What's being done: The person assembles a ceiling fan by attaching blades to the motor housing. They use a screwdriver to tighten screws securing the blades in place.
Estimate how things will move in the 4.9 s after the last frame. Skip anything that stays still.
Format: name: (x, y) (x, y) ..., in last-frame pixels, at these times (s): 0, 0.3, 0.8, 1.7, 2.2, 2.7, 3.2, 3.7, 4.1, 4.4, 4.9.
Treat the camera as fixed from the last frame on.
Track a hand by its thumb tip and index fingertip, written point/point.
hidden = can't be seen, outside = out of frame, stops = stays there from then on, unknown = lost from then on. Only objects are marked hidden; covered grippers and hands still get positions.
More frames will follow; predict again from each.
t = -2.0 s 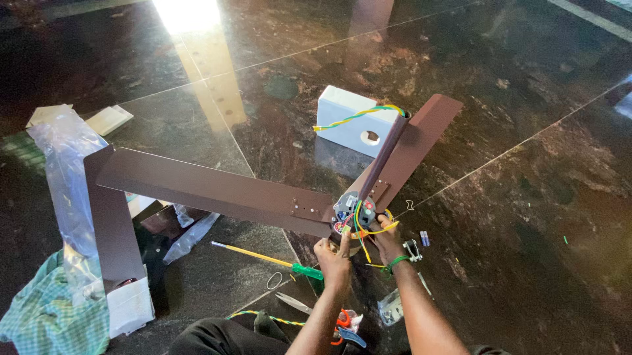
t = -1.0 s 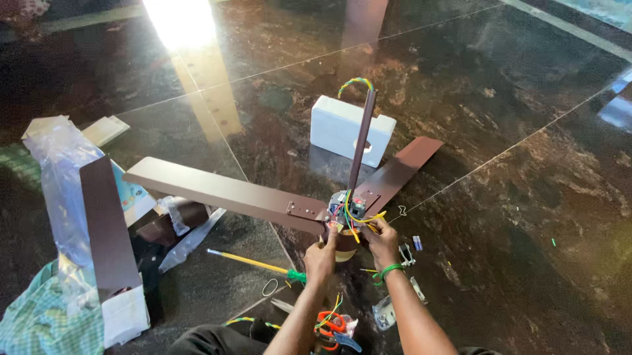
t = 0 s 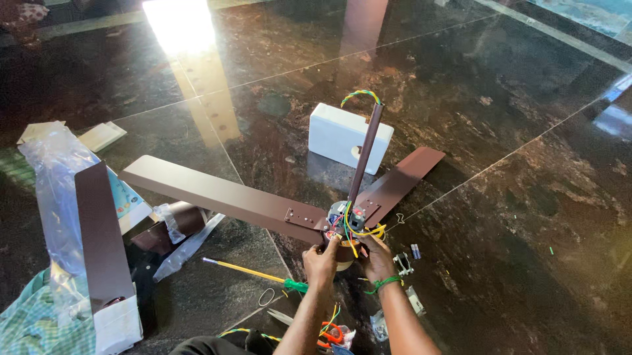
left hand: (338, 238)/(325, 246) (337, 237)/(324, 246) (335, 238)/(329, 245) (351, 266)/(322, 229) (350, 267)/(329, 231) (342, 260)/(332, 238) (333, 256)/(336, 239) (317, 245)/(340, 244) (315, 244)/(339, 240) (312, 244)/(333, 237) (337, 254)/(339, 244)
right hand: (361, 235)/(357, 229) (377, 225)/(374, 226) (345, 184)/(349, 176) (344, 206)/(346, 194) (347, 213)/(346, 200) (340, 216)/(344, 208) stops

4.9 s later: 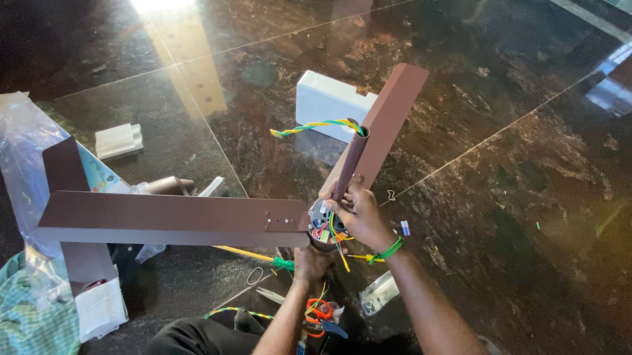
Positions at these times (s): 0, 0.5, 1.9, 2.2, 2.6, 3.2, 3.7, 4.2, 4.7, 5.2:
brown ceiling fan with two blades and downrod: (329, 221) (330, 219) (329, 239) stops
single brown fan blade: (85, 249) (85, 249) (85, 249) (85, 249) (85, 249) (237, 223) (195, 259) hidden hidden hidden
white foam blade sleeve: (101, 309) (101, 309) (101, 309) (101, 309) (101, 309) (245, 279) (223, 300) outside outside outside
thin rubber band: hidden hidden hidden hidden hidden hidden hidden (218, 300) (254, 325) (256, 334)
left hand: (325, 238)/(327, 226) (339, 250)/(326, 226) (274, 285)/(272, 274) (241, 275)/(239, 266) (232, 276)/(224, 273) (242, 271)/(224, 271) (207, 275)/(217, 282) (177, 297)/(189, 282) (228, 296)/(222, 271) (233, 297)/(225, 274)
right hand: (328, 203)/(330, 190) (332, 205)/(340, 185) (264, 289)/(267, 285) (249, 287)/(250, 285) (259, 270)/(257, 267) (261, 273)/(281, 267) (242, 283)/(243, 268) (240, 308)/(234, 283) (282, 318)/(282, 291) (294, 326)/(278, 315)

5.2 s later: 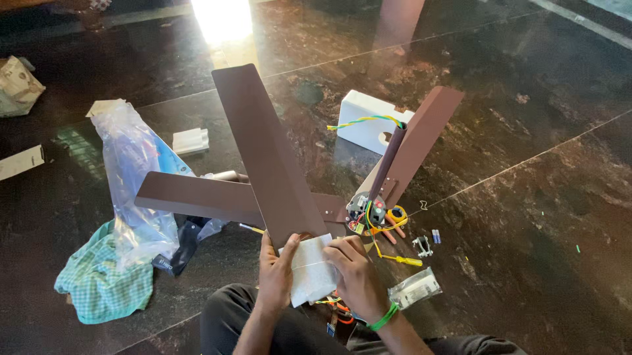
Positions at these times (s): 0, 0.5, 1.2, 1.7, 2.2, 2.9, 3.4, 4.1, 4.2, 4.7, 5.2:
single brown fan blade: (273, 176) (243, 184) (254, 191) (296, 181) (274, 183) (259, 160) (296, 117) hidden hidden outside (418, 321)
white foam blade sleeve: (311, 268) (324, 263) (340, 269) (353, 272) (405, 349) (509, 281) outside outside outside hidden hidden
thin rubber band: (310, 264) (329, 296) hidden hidden hidden hidden (454, 255) stops
left hand: (293, 238)/(286, 224) (292, 237)/(272, 219) (288, 238)/(269, 216) (306, 234)/(294, 216) (284, 222)/(272, 206) (279, 226)/(266, 206) (282, 244)/(276, 225) (360, 254)/(360, 242) (364, 261)/(364, 250) (410, 284)/(412, 272) (349, 285)/(347, 280)
right hand: (339, 263)/(327, 252) (348, 303)/(346, 304) (370, 297)/(365, 289) (347, 232)/(350, 230) (377, 289)/(382, 287) (451, 274)/(453, 270) (415, 282)/(422, 270) (382, 281)/(389, 237) (394, 279)/(404, 235) (428, 307)/(437, 304) (402, 335)/outside

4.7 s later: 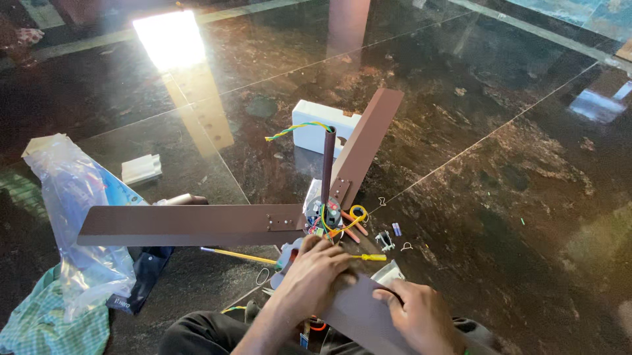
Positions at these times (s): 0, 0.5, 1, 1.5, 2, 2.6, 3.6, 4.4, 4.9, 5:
single brown fan blade: (367, 320) (354, 311) (358, 311) (346, 311) (319, 308) (330, 314) (342, 299) (346, 298) (347, 299) (350, 303)
green-handled screwdriver with yellow shaft: (253, 258) (253, 258) (253, 258) (253, 258) (249, 247) (270, 248) (381, 181) (356, 180) stops
left hand: (352, 277)/(354, 265) (307, 288)/(308, 284) (330, 296)/(325, 282) (338, 313)/(330, 290) (314, 311)/(314, 300) (317, 310)/(316, 294) (329, 287)/(331, 278) (330, 289)/(332, 280) (333, 288)/(332, 278) (335, 286)/(331, 278)
right hand: (375, 296)/(386, 292) (369, 329)/(367, 350) (383, 291)/(374, 309) (348, 256)/(343, 259) (300, 273)/(298, 262) (323, 272)/(332, 264) (424, 158)/(434, 142) (394, 169)/(401, 152) (397, 167)/(406, 149) (398, 167)/(407, 149)

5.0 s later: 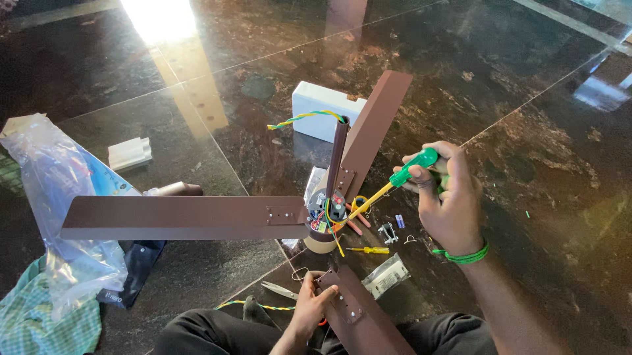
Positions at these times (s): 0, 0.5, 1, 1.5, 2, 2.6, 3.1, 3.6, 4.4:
left hand: (337, 285)/(332, 276) (338, 298)/(325, 280) (338, 301)/(324, 278) (337, 303)/(327, 284) (327, 288)/(321, 285) (347, 211)/(328, 177) (354, 208)/(336, 180) (332, 202)/(333, 183) (334, 198)/(333, 195)
right hand: (415, 166)/(426, 147) (421, 166)/(433, 148) (411, 166)/(427, 150) (397, 172)/(417, 161) (396, 173)/(414, 160) (392, 170)/(412, 153) (389, 167)/(408, 151) (382, 155)/(386, 146) (416, 131)/(396, 151)

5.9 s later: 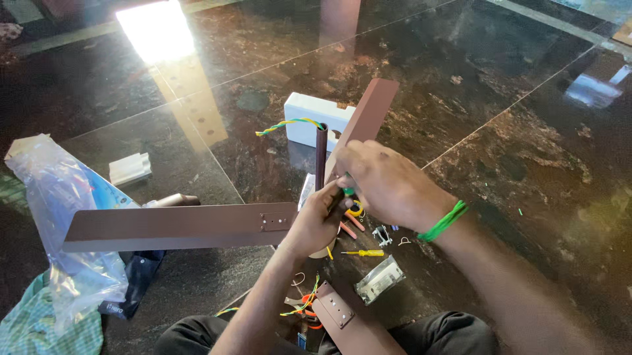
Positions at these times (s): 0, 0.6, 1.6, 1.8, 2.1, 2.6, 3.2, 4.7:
green-handled screwdriver with yellow shaft: (348, 193) (353, 188) (352, 193) (353, 193) (352, 194) (351, 195) (352, 198) (347, 207)
left hand: (351, 202)/(357, 188) (351, 200)/(349, 190) (356, 205)/(346, 194) (350, 202)/(352, 192) (352, 203)/(348, 194) (354, 207)/(350, 199) (355, 210)/(357, 204) (314, 243)/(311, 234)
right hand: (344, 183)/(343, 165) (358, 183)/(356, 171) (348, 187)/(366, 171) (361, 187)/(351, 178) (347, 180)/(370, 166) (347, 183)/(369, 164) (340, 187)/(364, 165) (353, 188)/(368, 176)

